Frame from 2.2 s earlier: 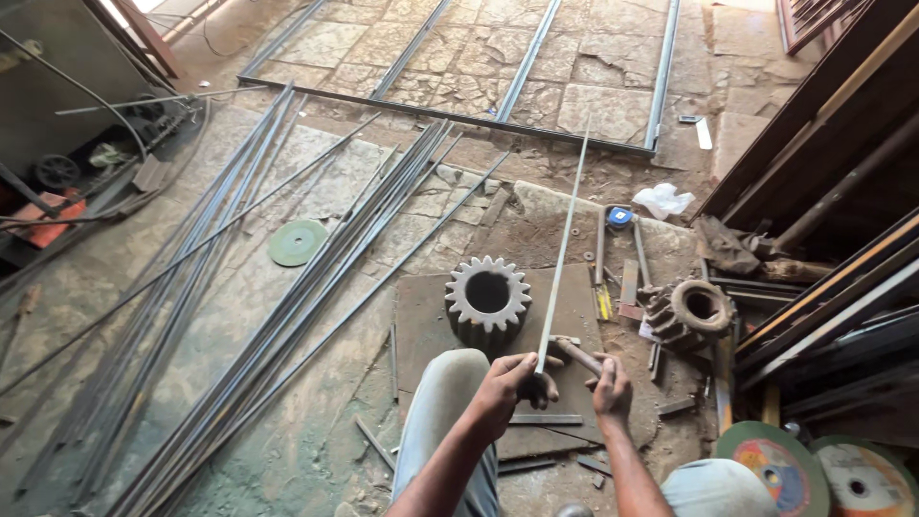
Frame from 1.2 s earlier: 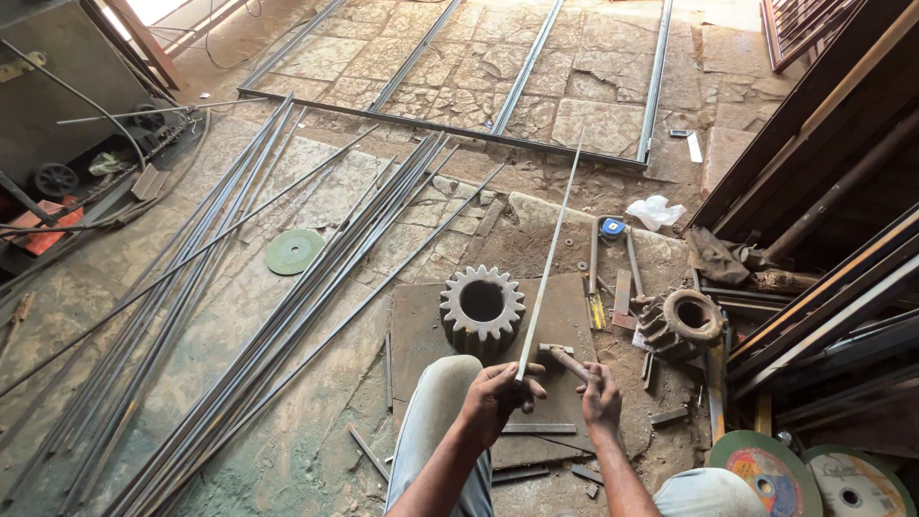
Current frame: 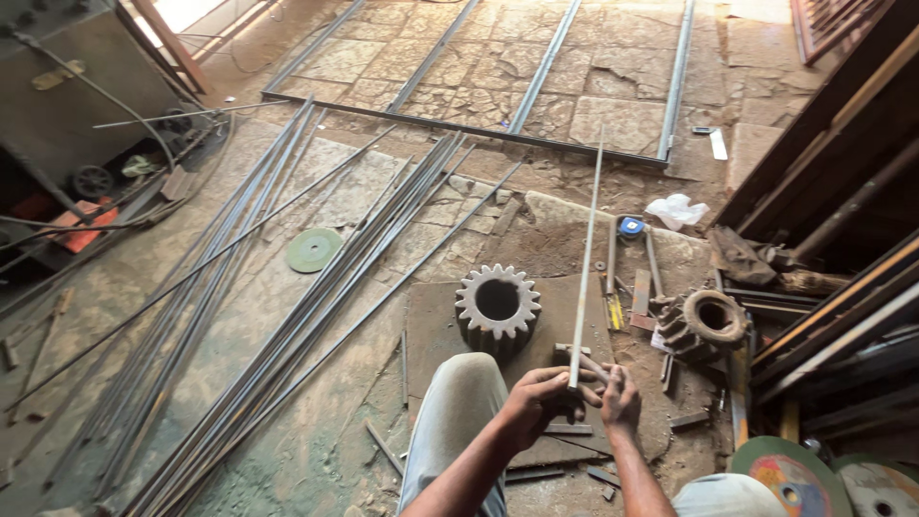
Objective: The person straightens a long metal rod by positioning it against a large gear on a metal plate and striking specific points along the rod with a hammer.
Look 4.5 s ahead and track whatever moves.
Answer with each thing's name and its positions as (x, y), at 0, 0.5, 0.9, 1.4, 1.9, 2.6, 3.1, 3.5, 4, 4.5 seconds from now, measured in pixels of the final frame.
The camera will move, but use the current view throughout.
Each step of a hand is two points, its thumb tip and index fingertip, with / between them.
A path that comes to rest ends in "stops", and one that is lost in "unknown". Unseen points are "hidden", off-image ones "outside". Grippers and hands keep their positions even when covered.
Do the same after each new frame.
long square metal rod: (587, 256) (594, 254) (613, 235) (636, 209) (631, 201) (529, 271) (559, 277) stops
hammer: (592, 369) (596, 370) (561, 353) (573, 358) (569, 358) (587, 382) (599, 419) (606, 359) (579, 338) (579, 366)
left hand: (566, 372)/(591, 375) (578, 367)/(601, 369) (613, 335)/(629, 345) (661, 265)/(681, 293) (655, 255)/(689, 299) (476, 388)/(474, 407) (500, 397)/(497, 423) (507, 374)/(506, 394) (503, 389)/(501, 406) (493, 408)/(490, 426)
right hand: (618, 367)/(604, 365) (620, 367)/(605, 368) (604, 375)/(623, 358) (609, 383)/(608, 380) (611, 383)/(607, 389) (608, 397)/(598, 387) (585, 446)/(586, 450) (597, 424)/(601, 428) (593, 390)/(593, 383) (599, 410)/(602, 414)

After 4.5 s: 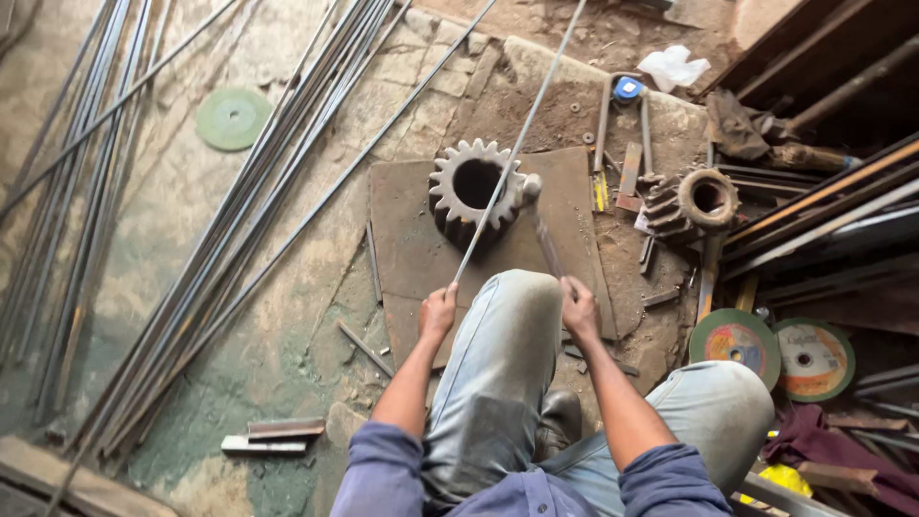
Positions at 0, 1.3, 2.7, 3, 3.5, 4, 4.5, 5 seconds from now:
long square metal rod: (520, 141) (680, 94) (465, 248) (469, 239) (494, 203) (653, 207) (640, 195) (494, 185)
hammer: (544, 237) (558, 278) (538, 214) (535, 231) (522, 245) (523, 243) (522, 241) (536, 238)
left hand: (455, 285)/(451, 300) (678, 158)/(711, 195) (346, 471)/(331, 511) (356, 466)/(343, 504) (449, 299)/(453, 321) (640, 214)/(665, 236) (626, 204)/(661, 228) (394, 355)/(401, 364)
right hand: (564, 281)/(565, 282) (560, 311)/(561, 317) (546, 269)/(553, 254) (545, 281)/(550, 275) (543, 298)/(551, 290) (543, 303)/(553, 298) (543, 312)/(550, 306) (558, 284)/(547, 300)

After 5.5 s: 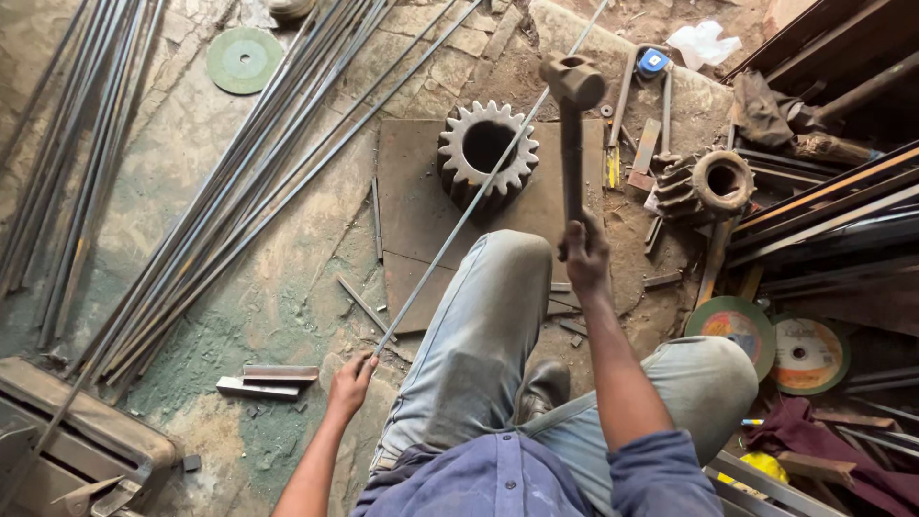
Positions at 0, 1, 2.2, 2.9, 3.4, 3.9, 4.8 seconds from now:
long square metal rod: (491, 177) (596, 114) (627, 83) (505, 170) (484, 203) (498, 176) (787, 96)
hammer: (572, 155) (551, 224) (557, 219) (576, 198) (548, 190) (540, 215) (543, 211)
left hand: (374, 360)/(371, 354) (570, 177)/(590, 165) (585, 130)/(614, 150) (390, 335)/(390, 350) (358, 403)/(358, 414) (421, 312)/(424, 303) (777, 185)/(820, 196)
right hand: (574, 224)/(571, 213) (562, 257)/(566, 257) (555, 267)/(559, 262) (583, 243)/(567, 262) (559, 225)/(561, 241) (553, 259)/(555, 263) (556, 261)/(560, 260)

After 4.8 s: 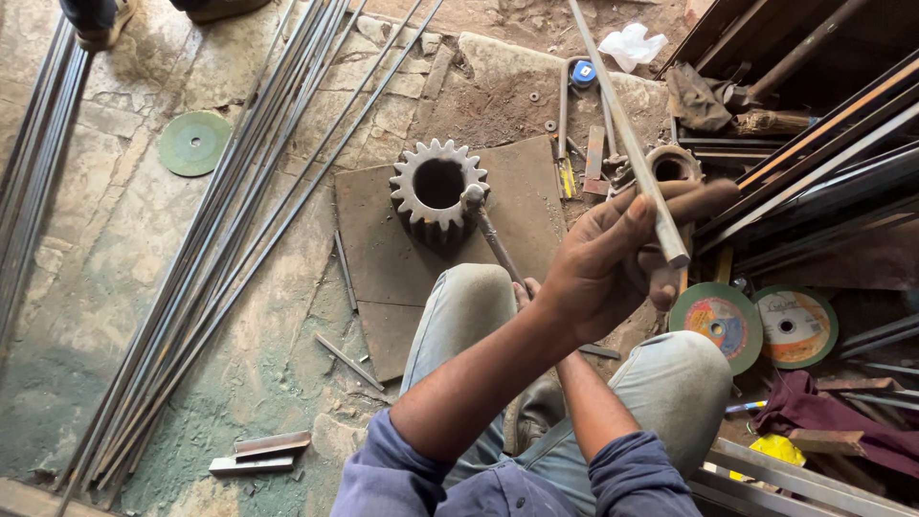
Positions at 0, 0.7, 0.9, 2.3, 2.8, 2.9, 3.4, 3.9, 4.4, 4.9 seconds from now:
long square metal rod: (622, 122) (591, 137) (477, 173) (434, 229) (444, 207) (444, 187) (511, 149) (603, 106) (598, 96) (524, 120)
hammer: (494, 241) (497, 246) (501, 242) (488, 177) (496, 237) (494, 235) (496, 224) (505, 231) (501, 230) (516, 237)
left hand: (635, 201)/(678, 202) (574, 202)/(615, 226) (433, 265)/(441, 267) (336, 460)/(331, 464) (361, 421)/(358, 422) (371, 383)/(366, 388) (502, 240)/(518, 255) (611, 151)/(631, 175) (602, 147)/(625, 165) (493, 148)/(560, 159)
right hand: (516, 286)/(521, 284) (520, 287)/(522, 297) (523, 283)/(520, 303) (508, 225)/(506, 239) (518, 272)/(527, 290) (518, 274)/(526, 291) (525, 276)/(533, 282) (524, 292)/(535, 285) (523, 297)/(533, 292) (532, 283)/(533, 290)

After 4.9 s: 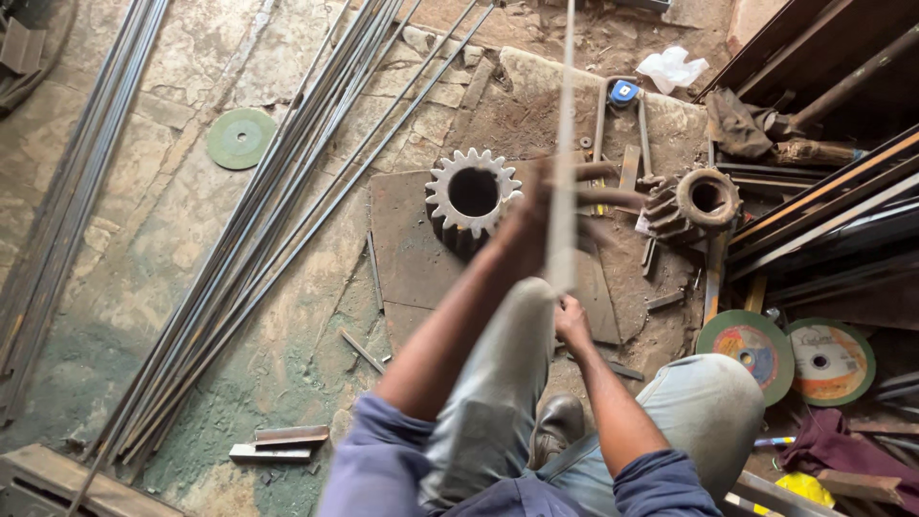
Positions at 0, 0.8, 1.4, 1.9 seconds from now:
long square metal rod: (566, 144) (500, 164) (487, 185) (370, 368)
hammer: (537, 251) (527, 257) (538, 247) (525, 204)
left hand: (533, 169)/(598, 184) (437, 301)/(425, 302) (395, 323)/(396, 328) (311, 458)/(304, 471)
right hand: (550, 298)/(550, 305) (546, 291)/(550, 311) (560, 285)/(554, 309) (544, 251)/(546, 263)

